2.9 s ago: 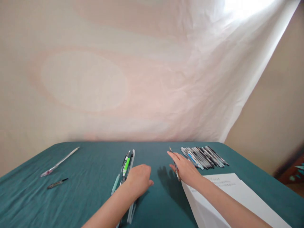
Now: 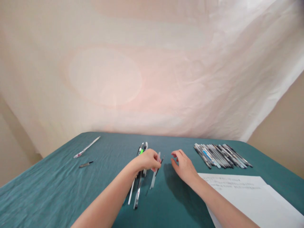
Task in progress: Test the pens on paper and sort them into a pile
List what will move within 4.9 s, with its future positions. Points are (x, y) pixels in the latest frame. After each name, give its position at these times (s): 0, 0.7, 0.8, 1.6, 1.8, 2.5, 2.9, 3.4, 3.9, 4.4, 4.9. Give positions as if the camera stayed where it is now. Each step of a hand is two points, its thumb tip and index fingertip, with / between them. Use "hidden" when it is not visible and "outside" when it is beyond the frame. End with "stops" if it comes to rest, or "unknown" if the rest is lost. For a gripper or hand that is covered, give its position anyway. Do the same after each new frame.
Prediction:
clear pen barrel: (156, 170) (161, 163) (161, 163) (147, 140) (148, 140) (152, 143) (156, 146) (164, 151) stops
black ink refill: (158, 169) (164, 161) (164, 161) (171, 152) (172, 153) (172, 153) (173, 153) hidden hidden hidden hidden
small black end plug: (172, 163) (172, 163) (172, 163) (172, 163) (172, 163) (172, 163) (172, 163) (172, 163) (172, 163) (176, 151) (175, 152)
left hand: (158, 167)/(159, 167) (164, 159)/(164, 157) (165, 158)/(164, 157) (143, 137)/(144, 137) (144, 137)/(145, 137) (148, 139)/(149, 139) (152, 141)/(153, 141) (159, 148)/(163, 150) (158, 148)/(161, 150) (159, 150)/(161, 151) (160, 150)/(162, 151)
right hand: (172, 160)/(171, 157) (163, 169)/(165, 172) (164, 169)/(165, 172) (180, 159)/(176, 161) (181, 159)/(176, 160) (182, 158)/(176, 158) (182, 157)/(177, 156) (181, 150)/(177, 149) (175, 164)/(171, 164) (178, 154)/(176, 153) (177, 154)/(176, 152)

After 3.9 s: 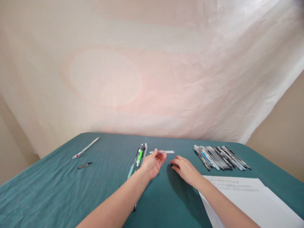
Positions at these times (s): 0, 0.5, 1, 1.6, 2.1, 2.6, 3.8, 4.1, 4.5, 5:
small black end plug: (171, 165) (175, 153) (175, 154) (175, 155) (175, 155) (175, 154) hidden hidden hidden hidden
right hand: (174, 166)/(170, 165) (177, 155)/(175, 154) (177, 155)/(175, 154) (177, 153)/(176, 158) (176, 155)/(176, 157) (177, 155)/(176, 156) (177, 157)/(177, 161) (177, 157)/(178, 164) (177, 156)/(178, 162) (177, 154)/(178, 162)

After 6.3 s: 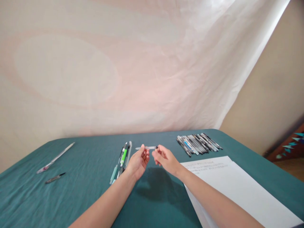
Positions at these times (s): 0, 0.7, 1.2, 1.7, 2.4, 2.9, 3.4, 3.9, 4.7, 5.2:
clear pen barrel: (146, 148) (186, 149) (222, 166) (218, 167) (217, 168) (218, 168) (218, 168) (218, 168) (181, 169) (171, 173)
small black end plug: (157, 147) (202, 156) (237, 164) (233, 164) (231, 165) (231, 165) (232, 166) (235, 170) (194, 183) (182, 184)
left hand: (144, 147)/(147, 149) (183, 186)/(186, 182) (189, 205)/(192, 188) unknown
right hand: (155, 152)/(156, 158) (187, 138)/(179, 144) (208, 163)/(209, 166) (206, 166)/(209, 172) (206, 167)/(209, 173) (206, 167)/(209, 172) (206, 167)/(209, 172) (206, 166)/(206, 169) (177, 170)/(174, 167) (169, 176)/(162, 172)

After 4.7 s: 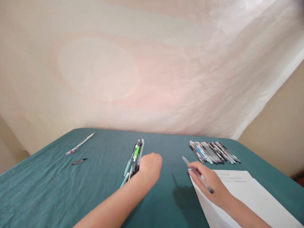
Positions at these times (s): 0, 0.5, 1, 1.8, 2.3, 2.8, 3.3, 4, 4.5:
clear pen barrel: (197, 174) (186, 175) (227, 189) (225, 193) (225, 194) (224, 192) (206, 174) (197, 172) (192, 173)
small black end plug: (211, 190) (198, 189) (248, 203) (244, 211) (242, 213) (244, 208) (227, 185) (216, 183) (206, 186)
clear pen cap: hidden hidden (164, 176) (188, 175) (188, 173) (186, 170) (179, 162) stops
left hand: (159, 165)/(158, 163) (144, 160)/(148, 161) (168, 169)/(170, 170) (187, 170)/(187, 170) (187, 168)/(185, 169) (184, 165)/(183, 166) (177, 159)/(177, 161) (177, 159)/(177, 163) (176, 158)/(176, 161)
right hand: (192, 174)/(189, 170) (184, 178)/(176, 172) (222, 187)/(218, 186) (222, 196)/(215, 195) (221, 197)/(212, 197) (220, 194)/(211, 190) (204, 175)/(200, 173) (196, 175)/(190, 170) (189, 176)/(183, 172)

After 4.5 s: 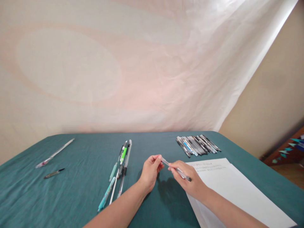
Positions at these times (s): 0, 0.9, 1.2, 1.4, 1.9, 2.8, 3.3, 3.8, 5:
clear pen barrel: (175, 169) (165, 166) (165, 164) (168, 159) (178, 146) (179, 148) stops
small black end plug: (189, 179) (176, 177) hidden hidden hidden hidden hidden hidden hidden
clear pen cap: (163, 160) (156, 156) (153, 155) (159, 150) (173, 139) stops
left hand: (162, 156)/(162, 159) (158, 155)/(155, 153) (157, 155)/(153, 153) (156, 155)/(153, 153) (156, 156)/(156, 155) (146, 145)/(144, 143) (123, 136)/(123, 134) (123, 147)/(125, 146) (123, 151)/(123, 150)
right hand: (174, 172)/(168, 169) (166, 172)/(160, 165) (172, 169)/(170, 168) (175, 163)/(175, 166) (180, 150)/(182, 152) (159, 158)/(161, 159) (133, 160)/(121, 155) (133, 161)/(124, 161) (138, 164)/(132, 167)

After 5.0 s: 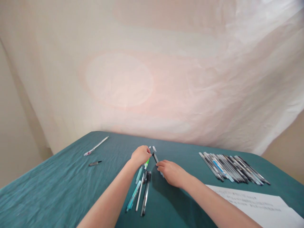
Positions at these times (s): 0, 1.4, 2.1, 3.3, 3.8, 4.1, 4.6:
clear pen barrel: (159, 164) (184, 171) (186, 172) (183, 169) (178, 164) (162, 153) (160, 153)
black ink refill: (156, 162) (177, 168) (178, 171) (181, 165) (179, 163) (187, 156) (188, 158)
left hand: (150, 155)/(150, 154) (178, 167)/(177, 168) (186, 182)/(184, 185) (186, 170)/(185, 177) (182, 162)/(181, 167) (162, 152)/(165, 153) (160, 152)/(162, 153)
right hand: (164, 172)/(158, 173) (184, 178)/(187, 179) (194, 179)/(192, 181) (194, 177)/(189, 174) (193, 175)/(187, 170) (199, 167)/(192, 163) (204, 164)/(196, 162)

